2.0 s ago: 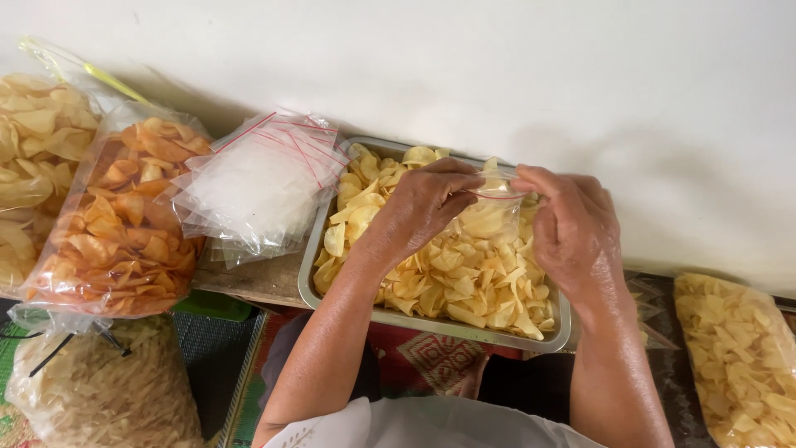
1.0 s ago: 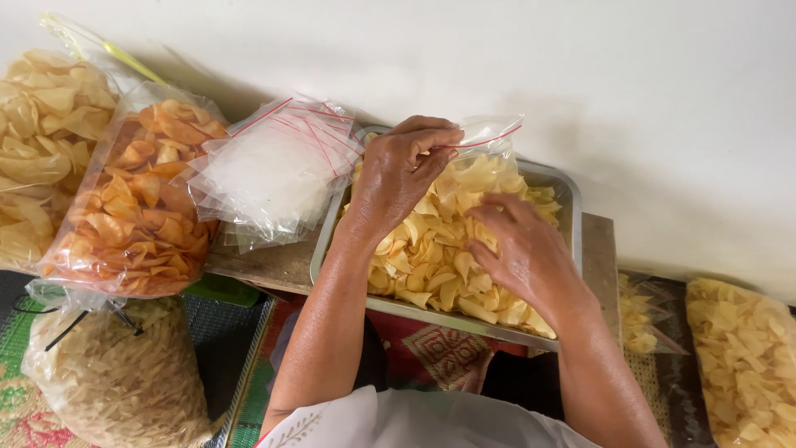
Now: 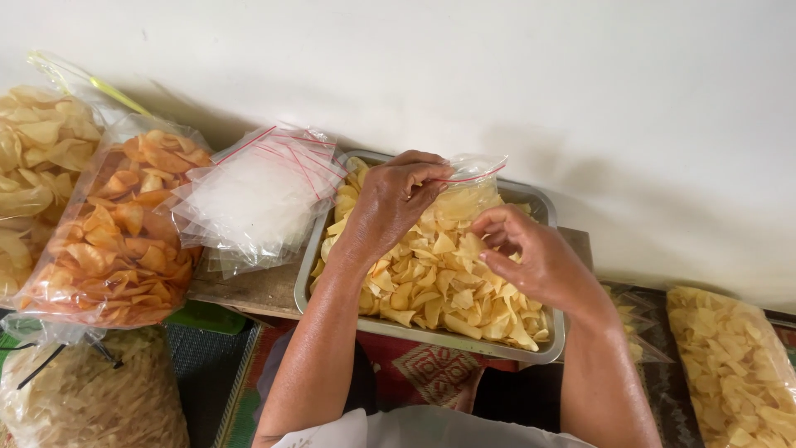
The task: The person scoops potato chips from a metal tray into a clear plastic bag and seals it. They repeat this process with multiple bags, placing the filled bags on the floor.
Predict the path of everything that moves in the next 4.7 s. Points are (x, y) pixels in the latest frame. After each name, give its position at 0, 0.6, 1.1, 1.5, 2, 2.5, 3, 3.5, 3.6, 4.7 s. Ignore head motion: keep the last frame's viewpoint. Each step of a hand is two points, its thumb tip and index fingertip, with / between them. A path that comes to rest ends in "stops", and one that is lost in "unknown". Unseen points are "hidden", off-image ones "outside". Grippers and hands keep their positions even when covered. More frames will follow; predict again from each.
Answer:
small clear zip bag with red seal: (465, 197) (473, 203) (487, 225) (489, 226) (490, 231) (490, 221) (457, 174) (464, 185) (462, 185) (472, 200)
small bunch of yellow chips: hidden (504, 237) (516, 204) (502, 205) hidden hidden hidden hidden hidden hidden
left hand: (440, 183)/(450, 172) (449, 191)/(462, 182) (475, 210)/(490, 202) (476, 215)/(489, 204) (483, 215)/(494, 201) (480, 207)/(492, 198) (435, 166)/(444, 157) (440, 172)/(452, 162) (439, 173)/(451, 162) (451, 183)/(462, 174)
right hand: (485, 261)/(473, 231) (513, 236)/(501, 227) (522, 219)/(531, 188) (519, 215)/(510, 201) (517, 212)/(495, 203) (540, 209)/(507, 201) (523, 235)/(506, 217) (467, 257)/(460, 235) (481, 255)/(473, 232) (485, 260)/(479, 241)

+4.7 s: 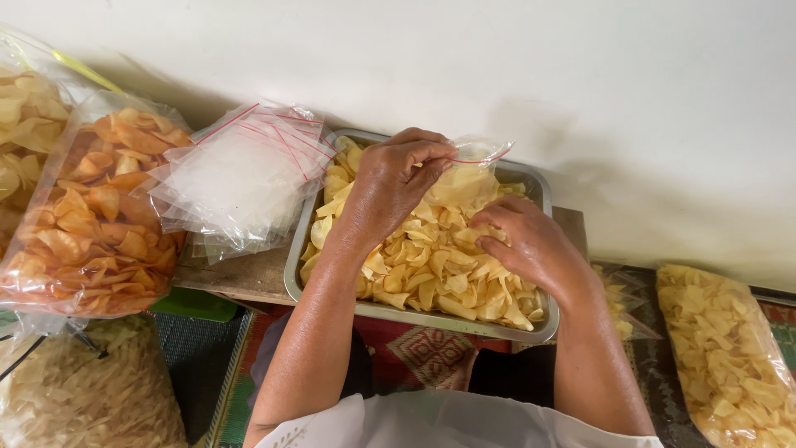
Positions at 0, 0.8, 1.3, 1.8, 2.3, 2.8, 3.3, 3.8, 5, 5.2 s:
small clear zip bag with red seal: (466, 178) (469, 182) (480, 200) (499, 221) (494, 226) (488, 223) (484, 190) (475, 185) (495, 224) (495, 220)
curled yellow potato chip: hidden hidden (518, 182) (508, 199) (505, 207) hidden hidden hidden hidden hidden
left hand: (445, 161)/(456, 151) (450, 166)/(462, 160) (466, 182)/(480, 178) (482, 203)/(500, 195) (491, 207)/(506, 202) (496, 202)/(510, 194) (469, 176)/(480, 166) (461, 166)/(468, 152) (492, 203)/(502, 196) (490, 200)/(501, 193)
right hand: (479, 240)/(473, 222) (479, 249)/(477, 239) (534, 203)/(532, 190) (535, 205)/(520, 193) (518, 205)/(518, 193) (507, 209)/(510, 201) (553, 192)/(530, 183) (501, 245)/(492, 242) (525, 199)/(514, 194) (524, 199)/(509, 195)

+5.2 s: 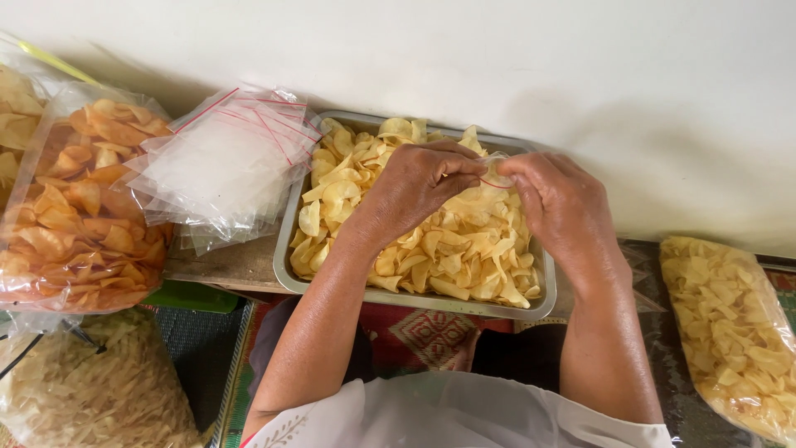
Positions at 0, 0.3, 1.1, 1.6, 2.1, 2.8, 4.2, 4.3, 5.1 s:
small clear zip bag with red seal: (484, 197) (470, 169) (470, 170) (488, 194) (481, 198) (483, 204) (457, 165) (460, 166) (483, 190)
oval yellow potato chip: hidden hidden (496, 223) (520, 167) (497, 173) (496, 183) hidden hidden hidden
left hand: (478, 176)/(489, 168) (457, 157)/(465, 143) (457, 157)/(465, 142) (484, 178)/(493, 165) (482, 175)/(490, 166) (486, 181)/(498, 172) (442, 146)/(451, 137) (446, 147)/(452, 137) (474, 170)/(483, 159)
right hand: (514, 174)/(498, 170) (536, 194)/(521, 189) (503, 222)/(494, 212) (542, 156)/(544, 157) (514, 167)/(509, 164) (512, 180)/(502, 173) (462, 247)/(461, 235) (461, 246)/(460, 235) (536, 168)/(543, 157)

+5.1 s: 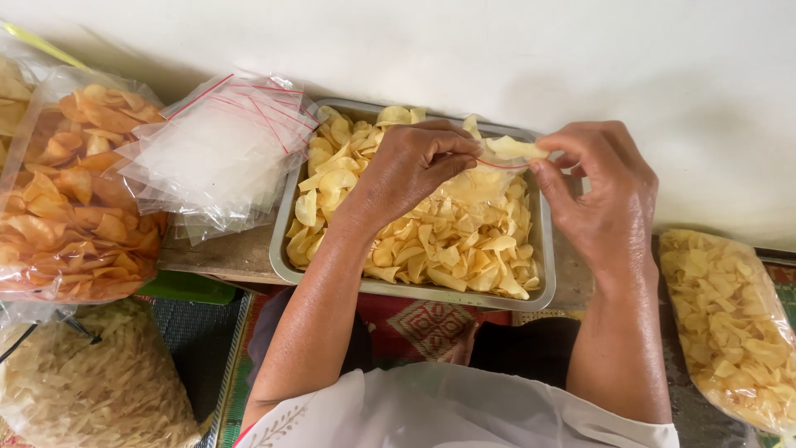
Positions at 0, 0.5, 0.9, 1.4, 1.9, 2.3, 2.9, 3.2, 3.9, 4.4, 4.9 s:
small clear zip bag with red seal: (484, 178) (482, 183) (482, 186) (480, 190) (479, 189) (480, 191) (475, 190) (463, 160) (465, 159) (489, 183) (480, 189)
large yellow potato chip: (514, 149) (507, 166) (499, 164) (496, 170) (494, 170) (495, 172) (494, 168) hidden hidden hidden hidden
small yellow potato chip: hidden hidden hidden hidden hidden hidden hidden hidden hidden (543, 152) (499, 163)
left hand: (475, 158)/(484, 147) (479, 163)/(488, 148) (485, 170)/(494, 157) (485, 172)/(493, 159) (482, 166)/(492, 155) (483, 167)/(492, 155) (477, 164)/(489, 155) (461, 141)/(468, 127) (460, 140)/(467, 130) (482, 163)/(489, 152) (482, 164)/(488, 153)
right hand: (538, 155)/(546, 144) (524, 180)/(526, 165) (509, 164)/(509, 154) (505, 169)/(514, 167) (503, 170)/(504, 162) (502, 171)/(503, 164) (512, 173)/(503, 175) (543, 179)/(531, 174) (502, 205)/(495, 197) (542, 155)/(551, 146) (507, 173)/(505, 166)

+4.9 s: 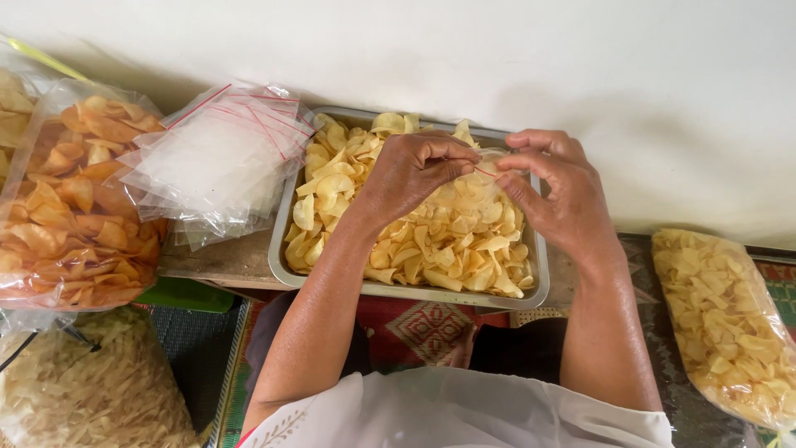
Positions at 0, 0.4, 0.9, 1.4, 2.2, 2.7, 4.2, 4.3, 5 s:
small clear zip bag with red seal: (473, 190) (459, 167) (460, 175) (465, 189) (458, 174) (456, 172) (471, 191) (458, 174) (453, 169)
small yellow potato chip: hidden hidden (512, 172) (492, 163) hidden hidden hidden hidden hidden
left hand: (473, 167)/(479, 156) (447, 150)/(459, 141) (439, 156)/(455, 151) (454, 162)/(470, 159) (443, 155)/(458, 152) (436, 152)/(451, 149) (459, 164)/(471, 162) (445, 152)/(455, 151) (436, 152)/(450, 145)
right hand: (497, 174)/(496, 169) (512, 199)/(506, 195) (525, 176)/(519, 169) (503, 157)/(503, 154) (537, 170)/(516, 160) (498, 212)/(499, 211) (522, 170)/(504, 166) (540, 166)/(527, 162) (515, 218)/(506, 207)

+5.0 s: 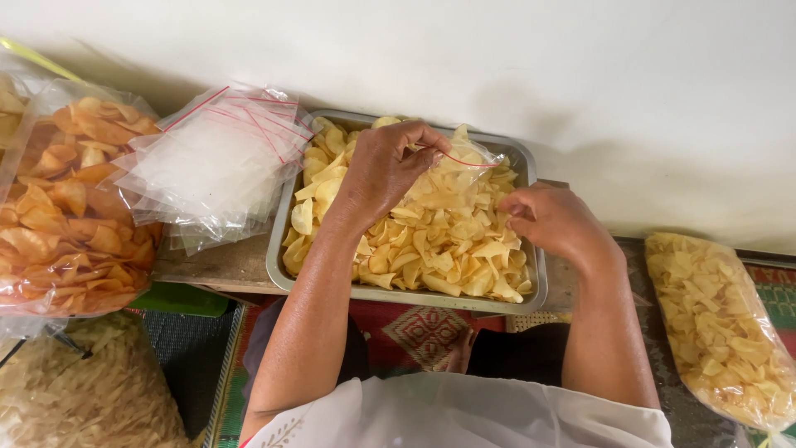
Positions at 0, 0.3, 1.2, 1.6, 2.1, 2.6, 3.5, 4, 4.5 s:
small clear zip bag with red seal: (453, 174) (454, 175) (474, 197) (474, 201) (470, 201) (468, 206) (445, 165) stops
thin yellow potato chip: hidden (509, 220) (502, 164) (498, 169) (489, 173) hidden hidden hidden hidden
left hand: (436, 157)/(450, 151) (438, 156)/(453, 150) (468, 170)/(480, 164) (472, 175)/(483, 168) (471, 174)/(482, 169) (472, 174)/(483, 171) (433, 135)/(439, 124) (431, 135)/(436, 123) (435, 136)/(442, 127)
right hand: (514, 223)/(504, 212) (516, 213)/(505, 202) (522, 161)/(518, 153) (515, 167)/(511, 160) (504, 175)/(501, 169) (490, 186)/(483, 179) (492, 199)/(490, 197) (484, 201)/(480, 192) (505, 184)/(497, 173)

